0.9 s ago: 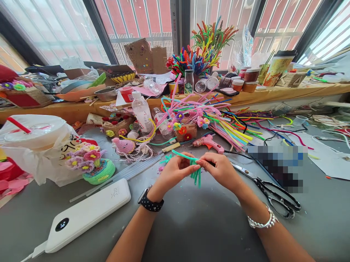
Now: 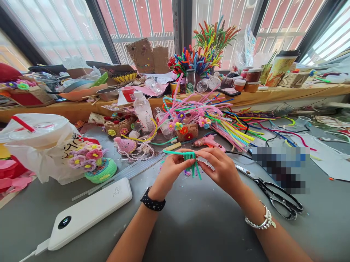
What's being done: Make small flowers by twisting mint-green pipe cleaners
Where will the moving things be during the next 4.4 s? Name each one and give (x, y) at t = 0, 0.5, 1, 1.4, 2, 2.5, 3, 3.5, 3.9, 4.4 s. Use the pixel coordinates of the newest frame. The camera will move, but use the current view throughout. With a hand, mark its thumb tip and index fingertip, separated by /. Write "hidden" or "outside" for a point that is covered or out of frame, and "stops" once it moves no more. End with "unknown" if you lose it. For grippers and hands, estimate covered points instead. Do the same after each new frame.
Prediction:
mint-green pipe cleaner flower piece: (190, 157) (187, 155) (190, 157) (198, 169) (189, 157) (185, 154) (183, 152) (185, 154) (187, 155) (196, 171)
left hand: (197, 160)/(196, 153) (194, 158)/(195, 153) (196, 160)/(199, 155) (204, 174)/(210, 174) (196, 161)/(198, 156) (188, 153)/(189, 151) (184, 150)/(186, 149) (188, 152)/(189, 152) (193, 156)/(194, 153) (203, 174)/(209, 176)
right hand: (201, 162)/(194, 154) (199, 169)/(191, 168) (204, 164)/(199, 165) (210, 153)/(211, 156) (200, 160)/(198, 162) (194, 164)/(194, 169) (197, 161)/(193, 164) (197, 173)/(188, 166) (200, 172)/(190, 169) (208, 156)/(208, 159)

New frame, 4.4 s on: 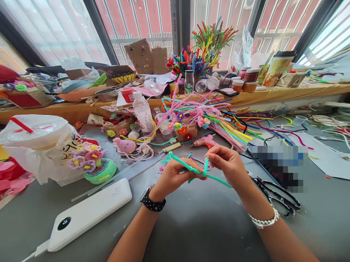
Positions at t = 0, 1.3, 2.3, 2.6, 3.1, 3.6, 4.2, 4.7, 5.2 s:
mint-green pipe cleaner flower piece: (195, 170) (185, 152) (193, 160) (194, 160) (197, 159) (196, 167) (197, 165) (195, 166) (201, 158)
left hand: (203, 174)/(208, 175) (188, 153)/(187, 153) (200, 160)/(198, 165) (198, 160)/(198, 162) (202, 173)/(199, 160) (199, 183)/(203, 164) (203, 172)/(199, 168) (200, 170)/(204, 170) (199, 170)/(201, 166)
right hand: (208, 156)/(208, 158) (200, 157)/(196, 160) (197, 160)/(198, 169) (198, 159)/(200, 169) (202, 160)/(207, 169) (201, 168)/(208, 175) (201, 172)/(205, 173) (202, 168)/(204, 173) (207, 158)/(209, 165)

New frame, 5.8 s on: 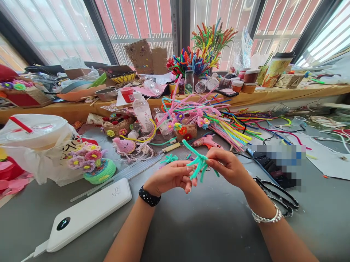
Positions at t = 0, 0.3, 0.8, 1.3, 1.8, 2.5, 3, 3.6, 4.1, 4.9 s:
mint-green pipe cleaner flower piece: (201, 161) (201, 162) (192, 190) (188, 184) (197, 158) (197, 155) (199, 152) (192, 160) stops
left hand: (194, 170)/(197, 175) (195, 176)/(196, 175) (194, 171)/(195, 171) (192, 170)/(191, 170) (197, 163)/(197, 163) (200, 162)/(198, 169) (200, 164)/(203, 165) (199, 163)/(198, 164) (201, 167)/(196, 167) (198, 163)/(195, 161)
right hand: (207, 162)/(205, 167) (207, 162)/(206, 168) (199, 187)/(200, 191) (192, 182)/(196, 187) (200, 158)/(200, 164) (203, 154)/(203, 161) (205, 150)/(204, 157) (198, 159)/(197, 164) stops

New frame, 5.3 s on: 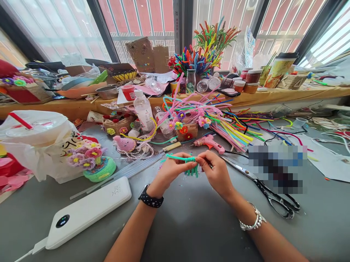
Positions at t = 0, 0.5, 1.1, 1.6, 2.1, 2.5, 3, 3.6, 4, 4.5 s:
mint-green pipe cleaner flower piece: (191, 162) (191, 161) (196, 175) (194, 168) (201, 151) (201, 152) (198, 154) (198, 153) (196, 155) (201, 151)
left hand: (199, 164)/(197, 162) (199, 167)/(195, 162) (202, 182)/(201, 167) (198, 175)/(196, 165) (189, 151)/(182, 147) (199, 163)/(203, 156) (195, 157)/(195, 160) (199, 162)/(200, 157) (196, 161)/(196, 162) (197, 158)/(198, 157)
right hand: (197, 158)/(197, 164) (197, 158)/(196, 163) (197, 170)/(202, 181) (196, 165)/(203, 177) (207, 150)/(210, 161) (205, 152)/(207, 163) (202, 153)/(205, 164) (201, 153)/(206, 165) (198, 155)/(202, 167) (206, 150)/(209, 161)

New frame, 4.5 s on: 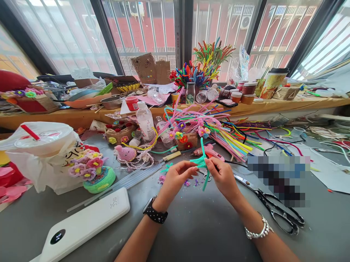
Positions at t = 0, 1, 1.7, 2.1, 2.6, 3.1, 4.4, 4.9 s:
mint-green pipe cleaner flower piece: (201, 162) (197, 178) (191, 166) (192, 165) (192, 169) (194, 170) (186, 164) (186, 167)
left hand: (197, 168)/(198, 168) (203, 184)/(203, 187) (197, 168)/(201, 167) (195, 166)/(195, 164) (195, 169)/(197, 168) (196, 169)/(197, 168) (189, 162)/(182, 157) (188, 163)/(182, 161)
right hand: (206, 161)/(209, 172) (199, 173)/(204, 182) (201, 167)/(199, 166) (201, 166)/(202, 158) (201, 172)/(198, 166) (199, 171)/(194, 170) (198, 168)/(195, 169) (190, 176)/(191, 178)

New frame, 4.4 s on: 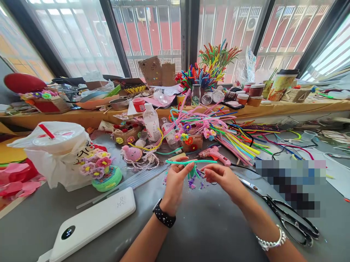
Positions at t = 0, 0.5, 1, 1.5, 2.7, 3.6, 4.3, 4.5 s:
mint-green pipe cleaner flower piece: (192, 166) (192, 168) (195, 168) (201, 175) (205, 177) (206, 186) (202, 176) (201, 177)
left hand: (195, 164)/(189, 159) (195, 165)/(188, 163) (201, 167)/(191, 161) (208, 176)/(199, 172) (213, 185)/(209, 198) (211, 190)/(208, 191) (209, 181)/(206, 180) (209, 183)/(206, 180)
right hand: (205, 170)/(202, 171) (197, 178)/(197, 180) (221, 157)/(213, 164) (206, 173)/(206, 180) (208, 179)/(214, 194) (207, 184)/(222, 193) (206, 178)/(207, 180) (206, 179)/(208, 183)

